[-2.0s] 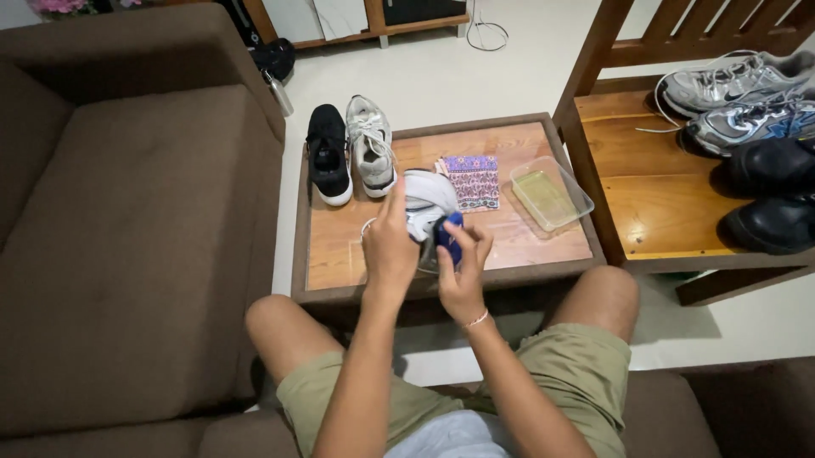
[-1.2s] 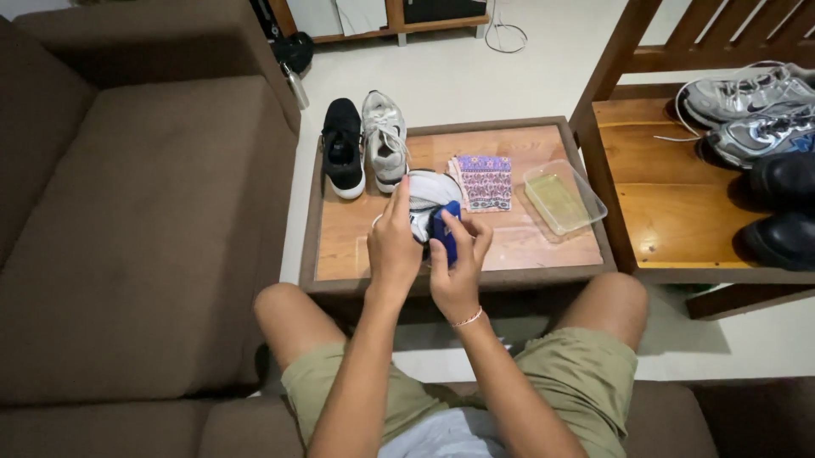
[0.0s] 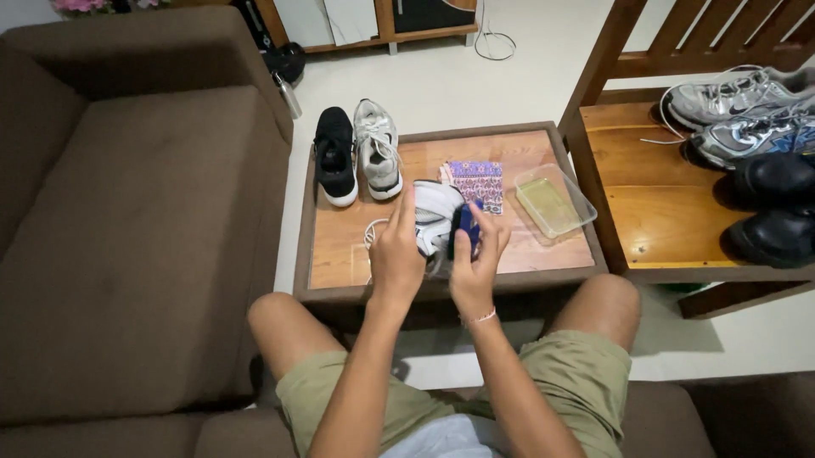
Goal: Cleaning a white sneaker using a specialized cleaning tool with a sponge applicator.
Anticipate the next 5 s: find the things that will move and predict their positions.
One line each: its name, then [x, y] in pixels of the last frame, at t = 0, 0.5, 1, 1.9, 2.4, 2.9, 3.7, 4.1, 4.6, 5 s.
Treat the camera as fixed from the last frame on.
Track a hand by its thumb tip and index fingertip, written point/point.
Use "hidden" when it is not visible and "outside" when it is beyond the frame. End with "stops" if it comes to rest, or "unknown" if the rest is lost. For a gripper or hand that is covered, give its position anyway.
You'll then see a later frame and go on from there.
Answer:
white New Balance sneaker: [434, 223] [446, 228] [443, 217] [464, 224] [458, 226] [455, 230] [467, 223] [452, 236] [471, 251] [469, 257]
blue shoe cleaning brush: [466, 226] [495, 252] [556, 193] [501, 196] [494, 202] [497, 192] [518, 193] [507, 208] [554, 187] [524, 215]
left hand: [406, 235]/[409, 182] [420, 230]/[425, 179] [423, 211]/[424, 193] [459, 212]/[454, 204] [455, 211]/[447, 205] [453, 221]/[448, 194] [466, 194]/[432, 178] [471, 264]/[425, 197] [489, 299]/[452, 214] [486, 309]/[453, 217]
right hand: [461, 229]/[473, 203] [492, 252]/[496, 232] [552, 202]/[553, 182] [488, 214]/[477, 194] [473, 226]/[465, 204] [498, 195]/[489, 169] [517, 191]/[528, 163] [513, 203]/[530, 178] [553, 192]/[555, 177] [526, 216]/[532, 193]

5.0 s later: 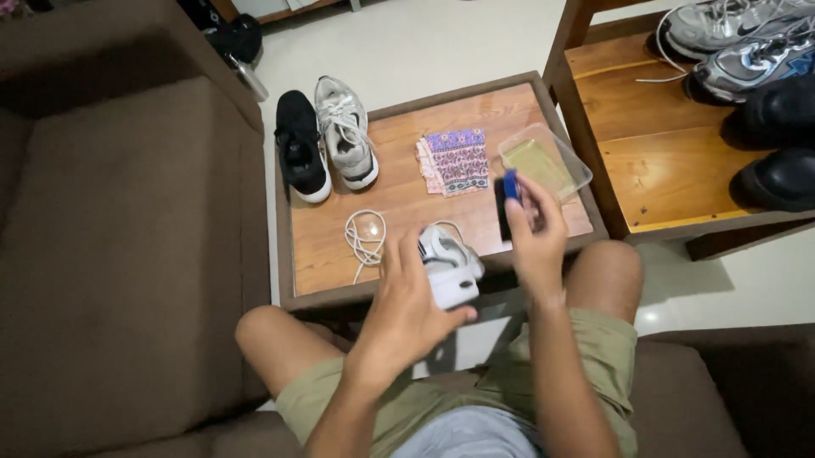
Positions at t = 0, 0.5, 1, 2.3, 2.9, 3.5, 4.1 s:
white New Balance sneaker: [448, 265] [423, 270] [428, 276] [425, 261] [438, 261] [425, 252] [427, 264]
blue shoe cleaning brush: [507, 201] [473, 246] [467, 247] [472, 236] [545, 151] [486, 236] [448, 250]
left hand: [473, 319]/[424, 222] [433, 313]/[386, 247] [421, 332]/[403, 266] [419, 293]/[364, 253] [424, 300]/[375, 253] [415, 277]/[371, 253] [433, 297]/[388, 252]
right hand: [509, 203]/[514, 174] [460, 254]/[455, 231] [462, 263]/[453, 240] [462, 256]/[450, 234] [539, 166]/[533, 146] [474, 257]/[462, 233] [443, 267]/[428, 248]

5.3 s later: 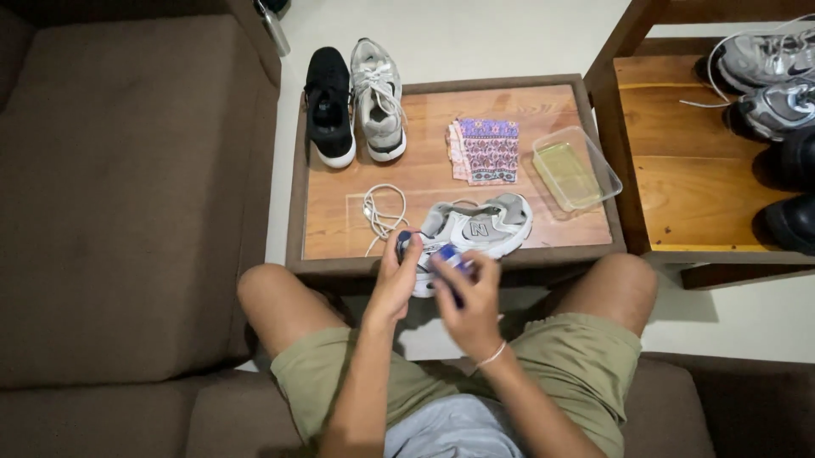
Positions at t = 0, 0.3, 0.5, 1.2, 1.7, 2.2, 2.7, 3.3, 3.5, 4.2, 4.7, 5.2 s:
blue shoe cleaning brush: [451, 268] [490, 236] [440, 267] [455, 256] [483, 249] [579, 154] [484, 235] [522, 203] [499, 231] [515, 209] [509, 203] [522, 218]
left hand: [416, 233]/[417, 227] [408, 230]/[414, 225] [409, 229]/[421, 225] [408, 233]/[417, 229] [401, 225]/[401, 218] [396, 242]/[394, 230] [433, 268]/[405, 231] [434, 267]/[411, 241] [431, 266]/[408, 237] stops
right hand: [444, 277]/[439, 257] [476, 245]/[476, 224] [434, 277]/[426, 257] [446, 265]/[442, 246] [477, 254]/[478, 241] [571, 163]/[582, 143] [485, 242]/[479, 226] [510, 212]/[510, 195] [489, 239]/[485, 220] [503, 215]/[505, 199] [496, 215]/[495, 200] [512, 223]/[513, 205]

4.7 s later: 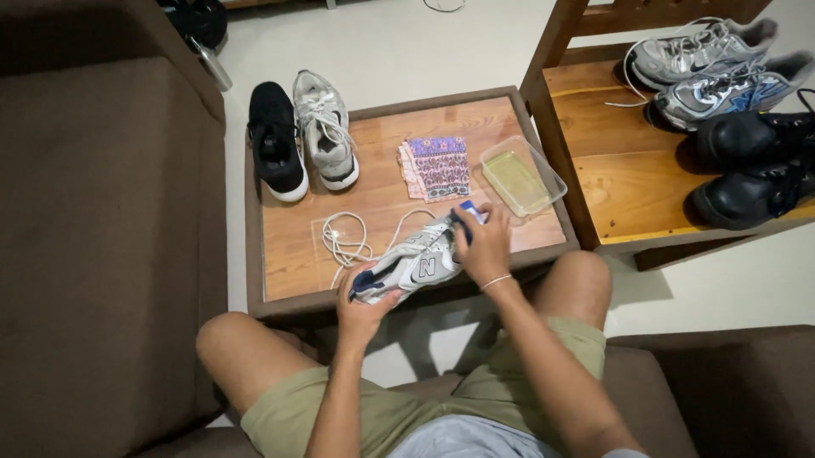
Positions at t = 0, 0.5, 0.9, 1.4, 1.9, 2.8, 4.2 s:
blue shoe cleaning brush: [467, 219] [482, 231] [470, 234] [438, 253] [427, 269] [442, 255] [431, 234]
left hand: [402, 293]/[373, 265] [400, 289]/[372, 263] [390, 268]/[365, 260] [390, 269]/[361, 264] [391, 267]/[358, 264] [401, 280]/[368, 269] [401, 273]/[384, 265]
right hand: [456, 231]/[453, 217] [473, 237]/[471, 220] [463, 245]/[459, 228] [434, 268]/[423, 251] [428, 283]/[413, 266] [438, 271]/[429, 255] [426, 246]/[417, 228]

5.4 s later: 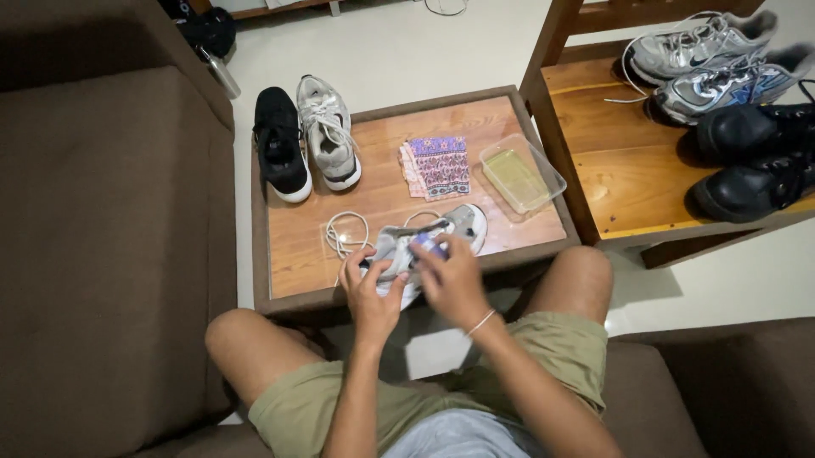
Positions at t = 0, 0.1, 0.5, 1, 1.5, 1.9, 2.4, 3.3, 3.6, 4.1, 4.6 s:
white New Balance sneaker: [410, 252] [405, 252] [410, 255] [413, 258] [415, 241] [418, 259] [412, 258] [409, 261] [413, 251] [421, 269] [408, 272]
blue shoe cleaning brush: [428, 247] [425, 249] [438, 245] [436, 262] [385, 288] [405, 291] [476, 230] [434, 270] [430, 278] [457, 247] [460, 251]
left hand: [405, 276]/[391, 268] [401, 275]/[388, 265] [408, 277]/[393, 267] [398, 274]/[350, 251] [350, 258]/[362, 258] [354, 267]/[370, 269] [359, 264]/[368, 273] [378, 254]/[387, 249] [387, 255]/[395, 251] [393, 263]/[400, 261] [380, 257]/[372, 274]
right hand: [429, 259]/[422, 243] [421, 267]/[412, 247] [432, 258]/[423, 238] [433, 274]/[421, 255] [384, 297]/[374, 284] [405, 299]/[392, 284] [468, 243]/[467, 229] [428, 280]/[421, 252] [429, 292]/[420, 264] [448, 259]/[446, 235] [460, 252]/[458, 231]

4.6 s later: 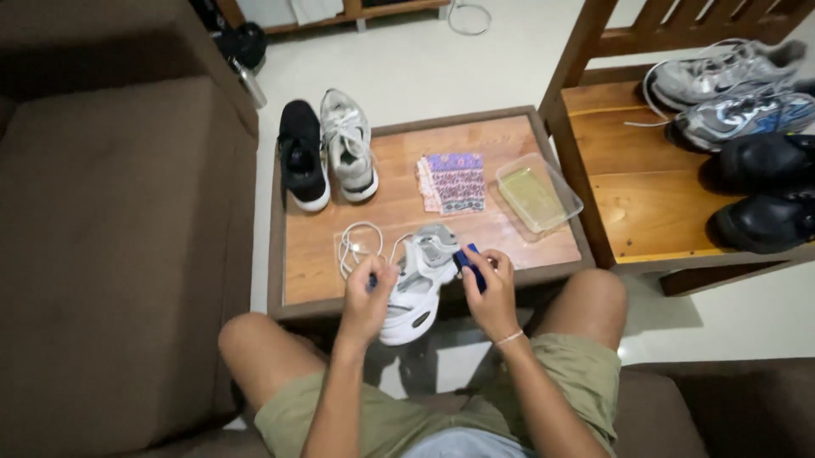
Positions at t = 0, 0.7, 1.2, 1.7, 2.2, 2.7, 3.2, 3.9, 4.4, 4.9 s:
white New Balance sneaker: [416, 282] [415, 251] [424, 263] [428, 272] [429, 273] [427, 270] [421, 275] [421, 268] [428, 271] [422, 267]
blue shoe cleaning brush: [470, 265] [538, 186] [459, 258] [484, 240] [507, 243] [466, 277] [440, 261] [475, 238] [457, 277] [457, 268]
left hand: [390, 266]/[381, 283] [398, 290]/[358, 260] [401, 285]/[387, 275] [400, 290]/[387, 282] [394, 287]/[382, 281] [401, 295]/[388, 289] [403, 296]/[393, 290] [409, 301]/[385, 268] [402, 282]/[385, 265] [391, 268]/[380, 270]
right hand: [470, 265]/[469, 244] [531, 195]/[534, 178] [462, 264]/[456, 248] [476, 252]/[469, 237] [494, 250]/[492, 231] [469, 284]/[460, 265] [436, 271]/[426, 256] [467, 250]/[462, 234] [452, 286]/[445, 269] [444, 285]/[436, 270]

